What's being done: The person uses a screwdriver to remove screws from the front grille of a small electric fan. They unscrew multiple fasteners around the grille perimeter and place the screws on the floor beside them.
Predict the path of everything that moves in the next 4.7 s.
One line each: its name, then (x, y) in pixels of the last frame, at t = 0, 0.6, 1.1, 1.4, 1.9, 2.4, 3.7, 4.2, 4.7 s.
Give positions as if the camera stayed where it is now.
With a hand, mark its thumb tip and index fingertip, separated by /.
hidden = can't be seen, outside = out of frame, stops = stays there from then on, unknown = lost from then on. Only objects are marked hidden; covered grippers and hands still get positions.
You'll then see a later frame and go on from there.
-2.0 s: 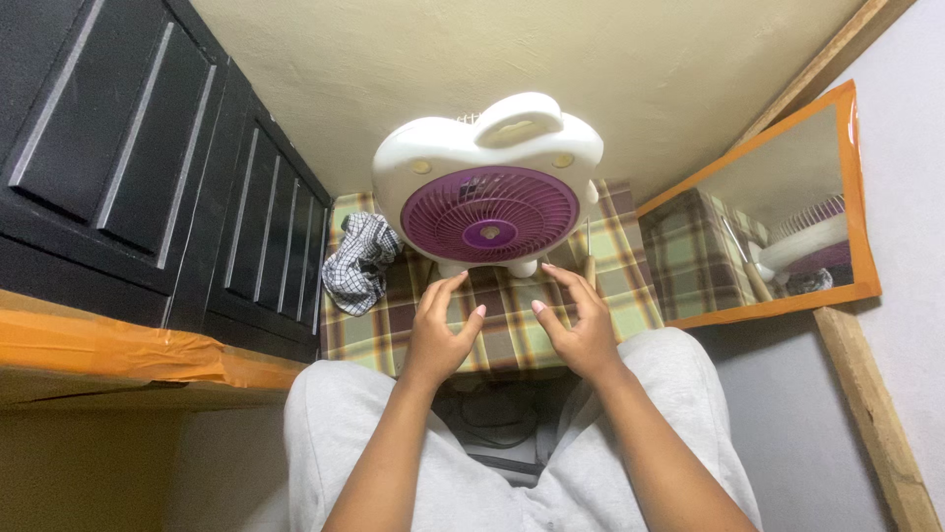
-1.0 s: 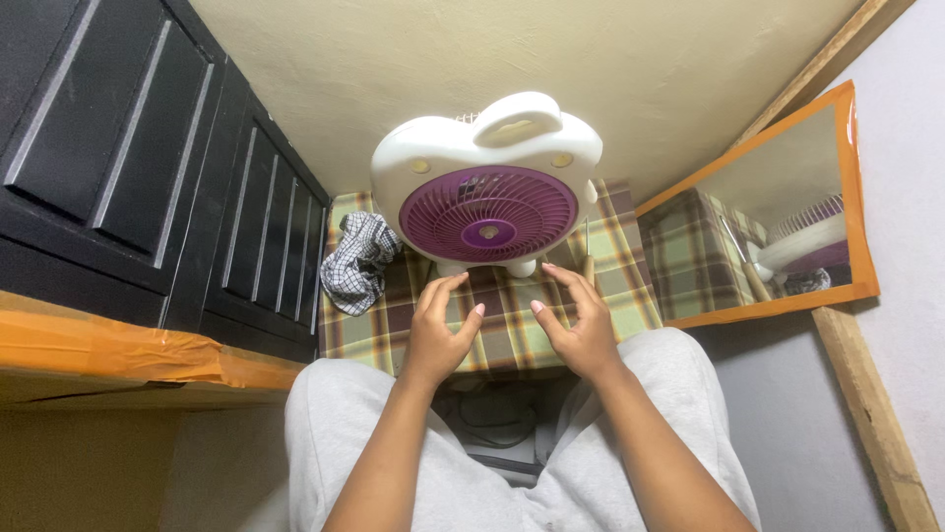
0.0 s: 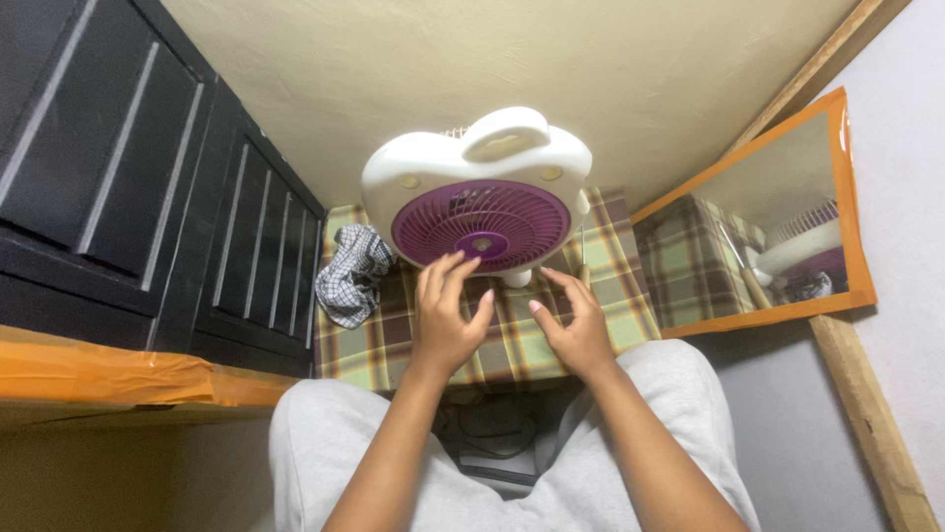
white and purple electric fan: (478, 207) (479, 209) (484, 246) (496, 276) (485, 334) (490, 319) (498, 301) stops
left hand: (489, 295)/(474, 261) (565, 149)/(516, 103) (498, 186)/(502, 211) (479, 252)/(487, 269) (391, 335)/(409, 340) (365, 244)/(397, 247) (426, 243)/(409, 245) (439, 242)/(427, 233) (442, 234)/(435, 230)
right hand: (535, 306)/(544, 271) (549, 287)/(570, 253) (603, 265)/(555, 280) (587, 272)/(535, 281) (577, 299)/(563, 311) (599, 303)/(562, 306) (587, 313)/(574, 308) (583, 310)/(579, 310) (591, 314)/(568, 314)

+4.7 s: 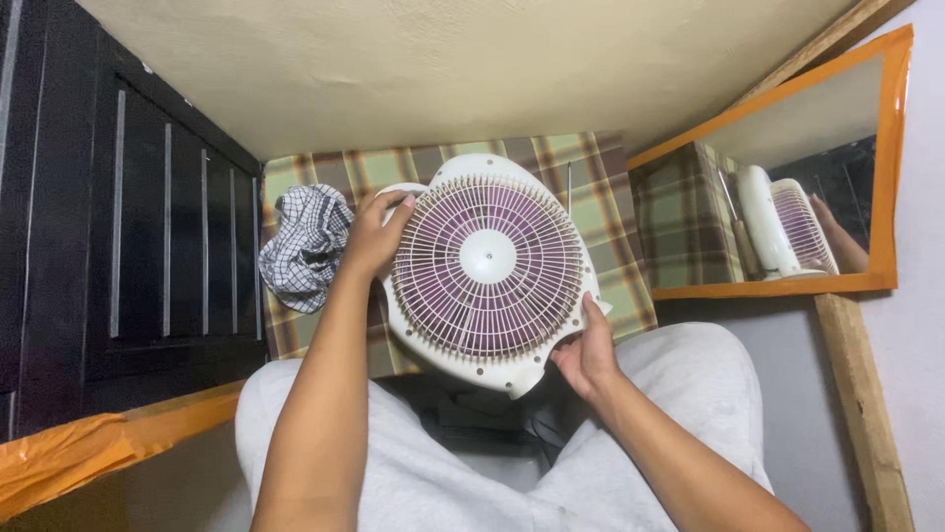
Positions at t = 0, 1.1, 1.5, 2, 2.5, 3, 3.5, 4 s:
white and purple electric fan: (486, 270) (469, 266) (476, 268) (478, 264) (474, 250) stops
wooden-handled screwdriver: (570, 208) (570, 208) (570, 208) (570, 208) (570, 208) (570, 208) (600, 243) (649, 323)
left hand: (410, 201)/(401, 194) (434, 309)/(410, 302) (430, 292)/(377, 280) (427, 286)/(386, 271) (424, 276)/(381, 260) (426, 275)/(374, 259) (429, 282)/(356, 252) (520, 376)/(533, 344)
right hand: (586, 292)/(558, 287) (552, 327)/(548, 334) (577, 287)/(572, 286) (534, 292)/(562, 274) (532, 283)/(578, 256) (570, 299)/(585, 283) (619, 294)/(633, 287) (741, 349)/(738, 307)

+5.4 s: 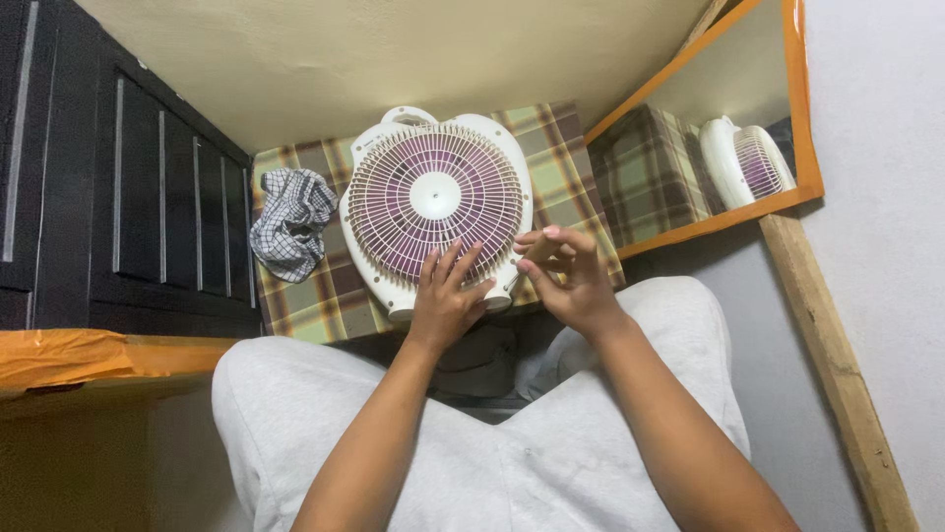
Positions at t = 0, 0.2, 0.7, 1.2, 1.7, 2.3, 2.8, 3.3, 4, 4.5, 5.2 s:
wooden-handled screwdriver: (529, 260) (528, 259) (530, 260) (530, 263) (525, 257) (518, 225) (510, 194) (501, 187) (504, 195) stops
right hand: (520, 267)/(543, 230) (522, 276)/(550, 237) (517, 273)/(549, 236) (527, 254)/(552, 233) (524, 255)/(544, 229) (540, 249)/(551, 221) (540, 250)/(563, 219) (527, 258)/(546, 221) (525, 256)/(544, 224) (524, 250)/(549, 225) (524, 249)/(539, 228)

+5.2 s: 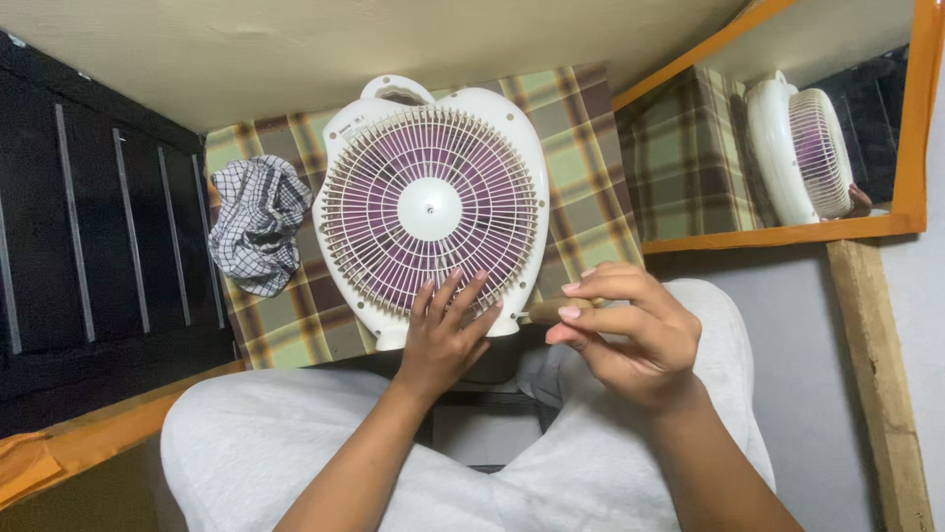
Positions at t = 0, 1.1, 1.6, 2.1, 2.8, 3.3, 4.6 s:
wooden-handled screwdriver: (537, 313) (537, 331) (538, 342) (539, 335) (537, 346) (540, 342) (540, 330)
right hand: (548, 335)/(570, 312) (557, 308)/(575, 292) (549, 319)/(566, 308) (533, 339)/(562, 319) (534, 341)/(554, 315) (543, 333)/(558, 325) (527, 340)/(564, 311)

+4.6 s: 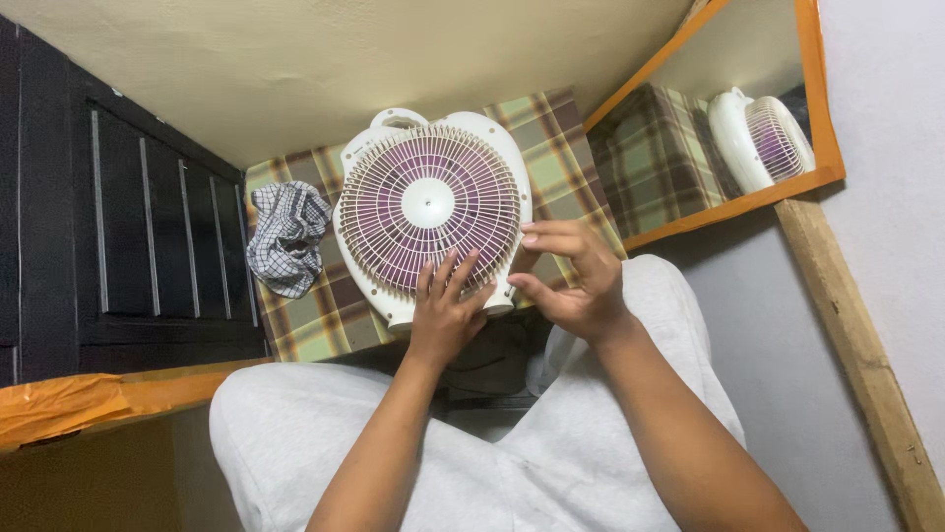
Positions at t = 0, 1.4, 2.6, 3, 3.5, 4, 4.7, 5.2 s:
wooden-handled screwdriver: (520, 267) (523, 261) (525, 260) (524, 263) (529, 262) (558, 251) (581, 237) (582, 233)
left hand: (480, 314)/(494, 286) (483, 314)/(493, 284) (482, 315)/(494, 285) (483, 313)/(494, 284) (488, 318)/(494, 285) (493, 305)/(484, 281) (462, 297)/(459, 285) (459, 295)/(455, 288)
right hand: (511, 280)/(536, 247) (521, 251)/(538, 229) (509, 261)/(530, 234) (522, 255)/(531, 236) (542, 248)/(558, 230) (644, 212)/(673, 186) (687, 200)/(714, 174) (685, 196)/(713, 174)

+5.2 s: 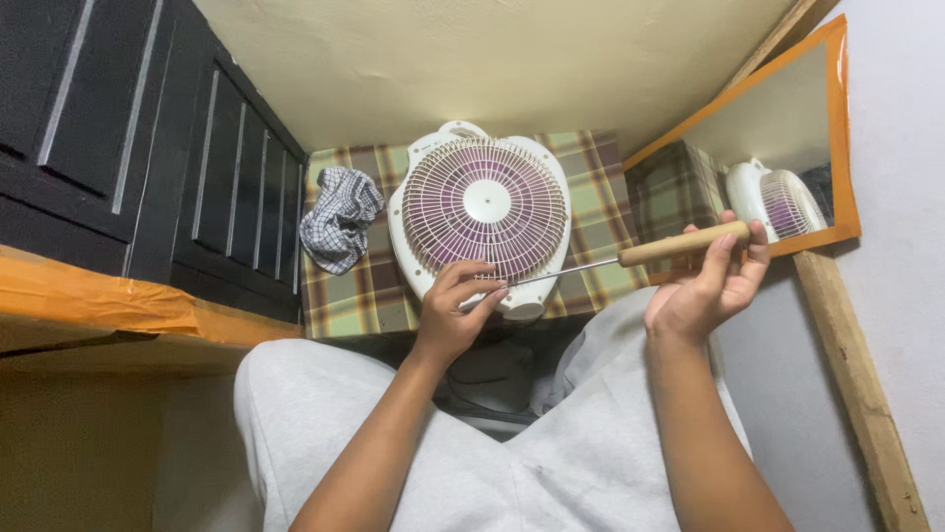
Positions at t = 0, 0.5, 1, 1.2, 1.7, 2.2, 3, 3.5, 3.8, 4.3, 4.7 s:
wooden-handled screwdriver: (626, 257) (629, 257) (627, 256) (628, 259) (630, 238) (637, 180) (594, 240) stops
small metal screw: (508, 285) (510, 285) (509, 284) (509, 285) (498, 279) hidden hidden hidden (535, 289) (605, 296) (758, 345)
left hand: (502, 293)/(500, 287) (503, 294)/(501, 284) (502, 294)/(502, 285) (502, 294)/(502, 285) (495, 289)/(492, 288) (488, 290)/(487, 296) (514, 285)/(510, 277) (518, 292)/(521, 278) (530, 295)/(537, 282) (598, 310)/(610, 289) (757, 353)/(773, 343)
right hand: (731, 237)/(756, 222) (733, 239)/(760, 226) (729, 237)/(754, 222) (731, 236)/(754, 223) (721, 236)/(739, 232) (671, 236)/(650, 237) (593, 279)/(606, 272) (583, 273)/(606, 260) (538, 290)/(530, 292) (604, 302)/(594, 303) (759, 357)/(752, 351)

